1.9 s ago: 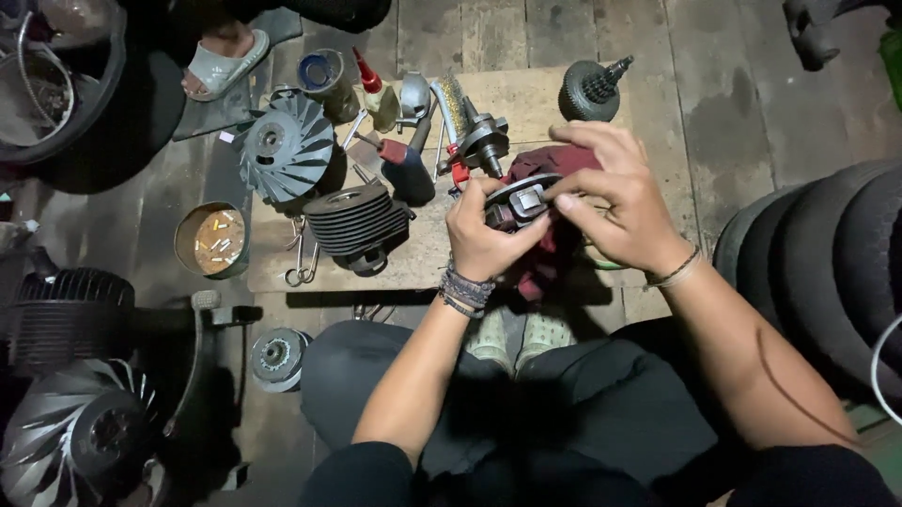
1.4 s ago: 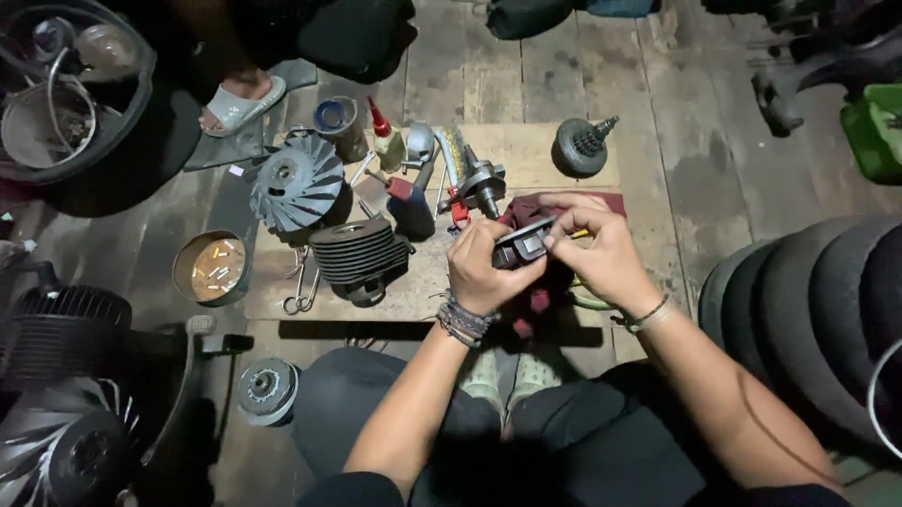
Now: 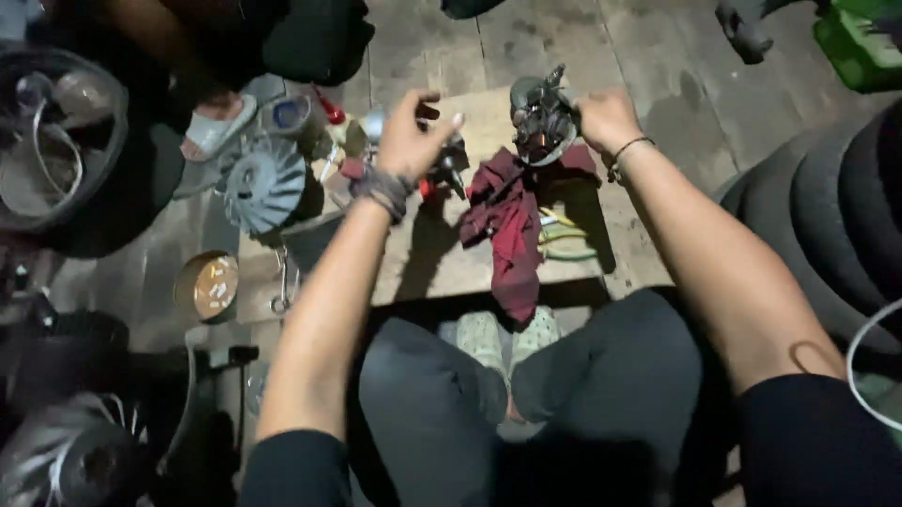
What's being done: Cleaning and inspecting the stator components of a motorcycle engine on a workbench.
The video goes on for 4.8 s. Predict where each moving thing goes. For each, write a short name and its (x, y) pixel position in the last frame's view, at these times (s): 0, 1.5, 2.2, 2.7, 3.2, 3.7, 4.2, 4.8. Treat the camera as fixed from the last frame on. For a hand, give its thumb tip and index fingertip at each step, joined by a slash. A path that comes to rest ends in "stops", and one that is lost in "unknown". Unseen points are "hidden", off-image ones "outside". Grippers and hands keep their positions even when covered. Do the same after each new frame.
round stator plate with copper coils and wires: (544, 130) (526, 157) stops
dark red cloth rag: (510, 225) (486, 228) (462, 209) (470, 218) stops
left hand: (460, 122)/(443, 103) (459, 175)/(452, 171) (424, 171)/(425, 144) (476, 209)/(444, 120) (472, 225)/(463, 145) (457, 222)/(450, 177) (454, 213)/(445, 182) (455, 210)/(448, 176)
right hand: (578, 107)/(585, 122) (523, 172)/(541, 161) (551, 179)/(558, 172) (507, 133)/(534, 105) (515, 153)/(542, 137) (552, 193)/(571, 185) (540, 181)/(567, 172) (541, 182)/(573, 176)

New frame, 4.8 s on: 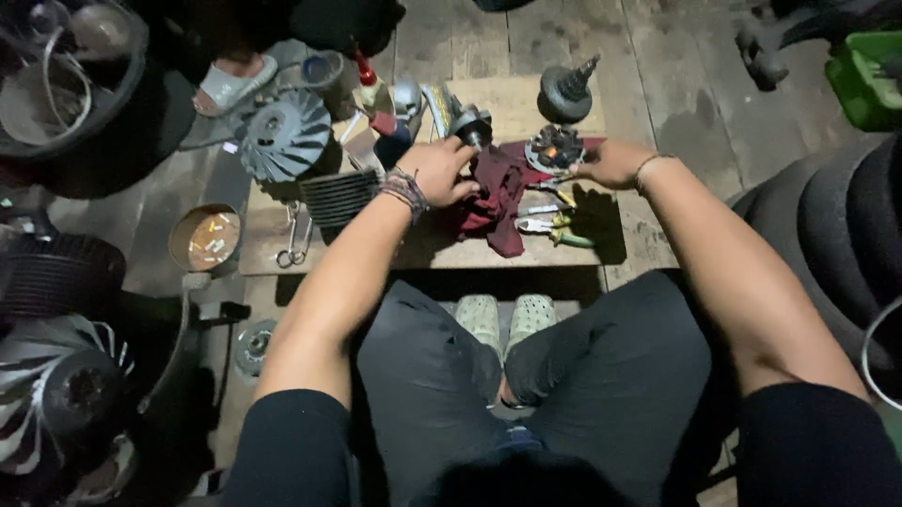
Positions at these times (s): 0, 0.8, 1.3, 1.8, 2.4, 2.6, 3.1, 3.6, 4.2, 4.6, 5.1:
dark red cloth rag: (496, 197) (492, 200) (494, 198) (503, 184) (504, 173) (506, 174) (516, 172) (507, 184) (519, 184) (529, 188) (506, 183)
left hand: (478, 185)/(474, 151) (480, 181)/(481, 149) (471, 199)/(465, 167) (486, 204)/(480, 161) (504, 191)/(492, 160) (490, 189)/(487, 176) (517, 188)/(512, 181) (502, 183)/(501, 171) (499, 182)/(496, 179) (502, 201)/(499, 185) (477, 182)/(473, 177)
right hand: (568, 167)/(597, 168) (614, 173)/(635, 160) (580, 170)/(600, 153) (534, 162)/(545, 128) (544, 191)/(550, 171) (546, 192)/(551, 173) (518, 211)/(521, 203) (522, 198)/(524, 190) (555, 196)/(557, 188) (584, 190)/(595, 184) (543, 175)/(548, 172)

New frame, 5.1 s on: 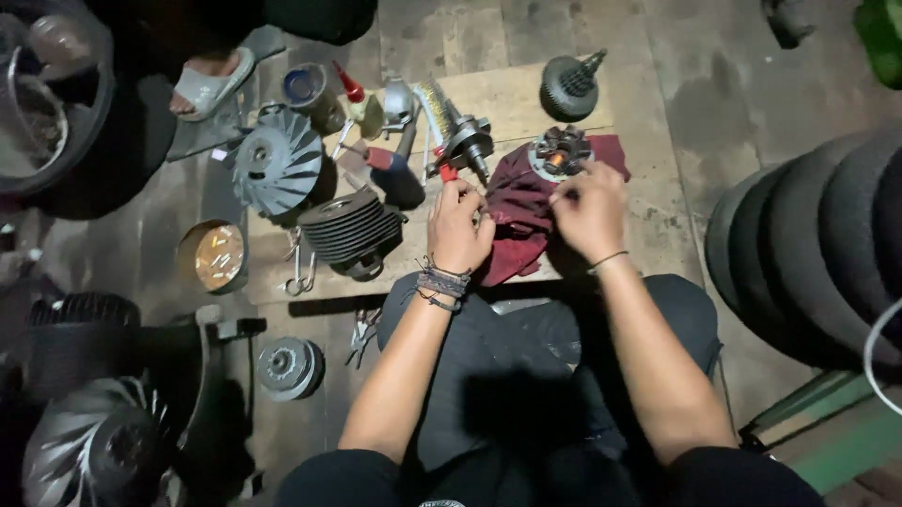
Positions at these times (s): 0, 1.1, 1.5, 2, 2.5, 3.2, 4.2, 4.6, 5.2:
dark red cloth rag: (519, 215) (513, 188) (539, 198) (552, 213) (532, 211) (498, 233) (503, 229) (503, 224) (543, 213)
left hand: (488, 219)/(483, 214) (483, 192)/(483, 190) (485, 196)/(483, 186) (547, 198)/(547, 185) (532, 191)/(535, 183) (511, 177)/(517, 172) (516, 185)/(517, 182) (521, 188)/(524, 181) (512, 207)/(510, 185)
right hand: (557, 200)/(563, 197) (529, 217)/(531, 212) (591, 183)/(588, 177) (571, 185)/(567, 174) (573, 189)/(573, 178) (527, 210)/(533, 192) (551, 193)/(555, 197) (544, 200)/(549, 190) (609, 220)/(612, 215)

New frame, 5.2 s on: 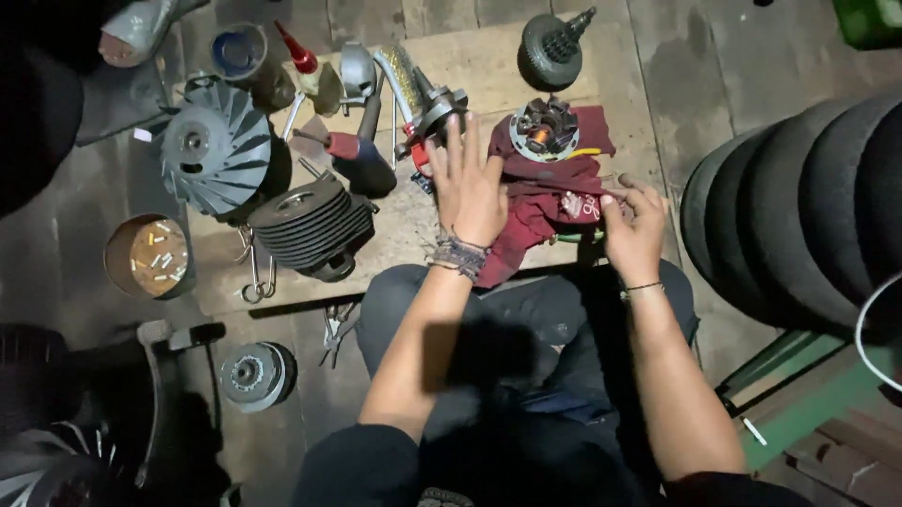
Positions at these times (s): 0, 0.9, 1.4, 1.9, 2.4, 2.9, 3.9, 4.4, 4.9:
dark red cloth rag: (538, 200) (543, 206) (528, 202) (534, 223) stops
thin dark grey wire sleeve: hidden (470, 154) (454, 136) (529, 156) (558, 169) (553, 170) (482, 130) (522, 200) hidden
left hand: (499, 192)/(498, 167) (455, 165)/(461, 152) (431, 147)/(425, 135) (498, 163)/(487, 143) (527, 181)/(519, 157) (514, 164)/(516, 155) (446, 143)/(442, 138) (504, 167)/(507, 169) (542, 169)/(542, 166)
right hand: (603, 200)/(606, 195) (584, 216)/(587, 209) (581, 218)/(587, 205) (548, 179)/(562, 153) (596, 174)/(598, 168) (587, 178)/(591, 170) (492, 165)/(494, 161) (551, 147)/(552, 140) (545, 165)/(551, 146)

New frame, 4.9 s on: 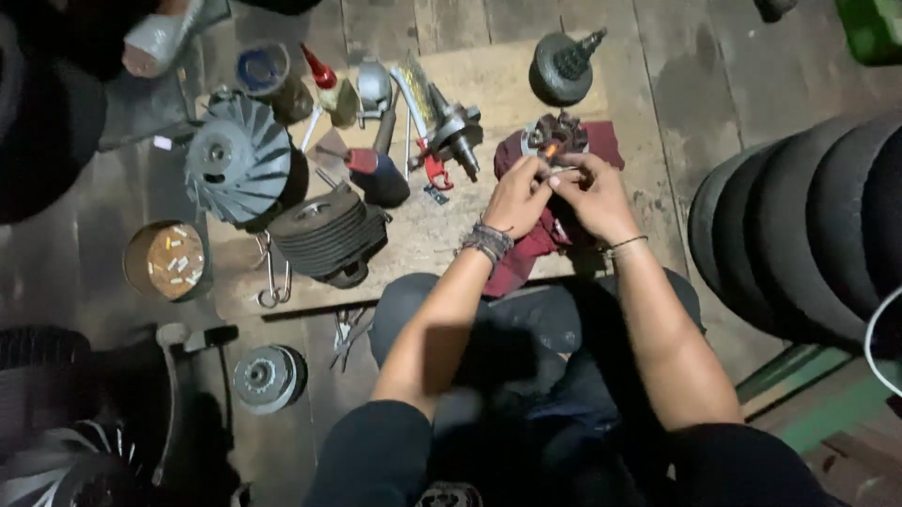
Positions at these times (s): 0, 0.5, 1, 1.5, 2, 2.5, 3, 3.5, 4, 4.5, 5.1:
right hand: (554, 178)/(560, 159) (577, 187)/(571, 169) (559, 183)/(565, 161) (579, 176)/(582, 166) (560, 171)/(565, 159) (563, 166)/(565, 161) (554, 174)/(555, 161) (552, 176)/(560, 168) (564, 183)/(575, 161) (552, 177)/(555, 161) (561, 167)/(568, 143)

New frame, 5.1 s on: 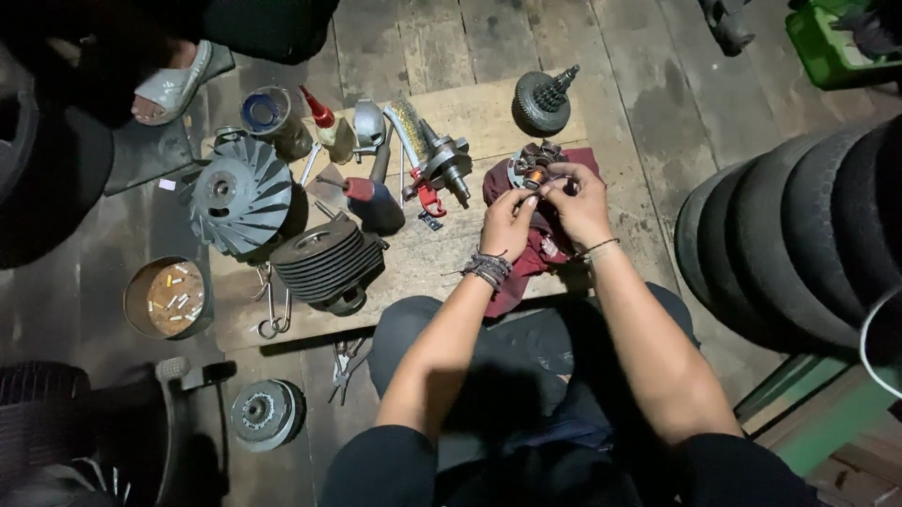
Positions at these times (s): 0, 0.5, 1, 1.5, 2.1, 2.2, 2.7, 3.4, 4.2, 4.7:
left hand: (532, 198)/(537, 196) (534, 199)/(540, 199) (532, 200)/(539, 204) (533, 202)/(539, 206) (535, 204)/(540, 207) (535, 205)/(540, 207) (537, 206)/(542, 206) (522, 206)/(530, 189) (527, 202)/(532, 197) (517, 205)/(519, 182)
right hand: (547, 189)/(553, 167) (552, 185)/(550, 178) (576, 187)/(561, 181) (570, 197)/(562, 184) (570, 201)/(570, 188) (567, 203)/(569, 192) (558, 206)/(559, 196) (556, 203)/(553, 193) (553, 205)/(553, 194) (536, 199)/(534, 181)

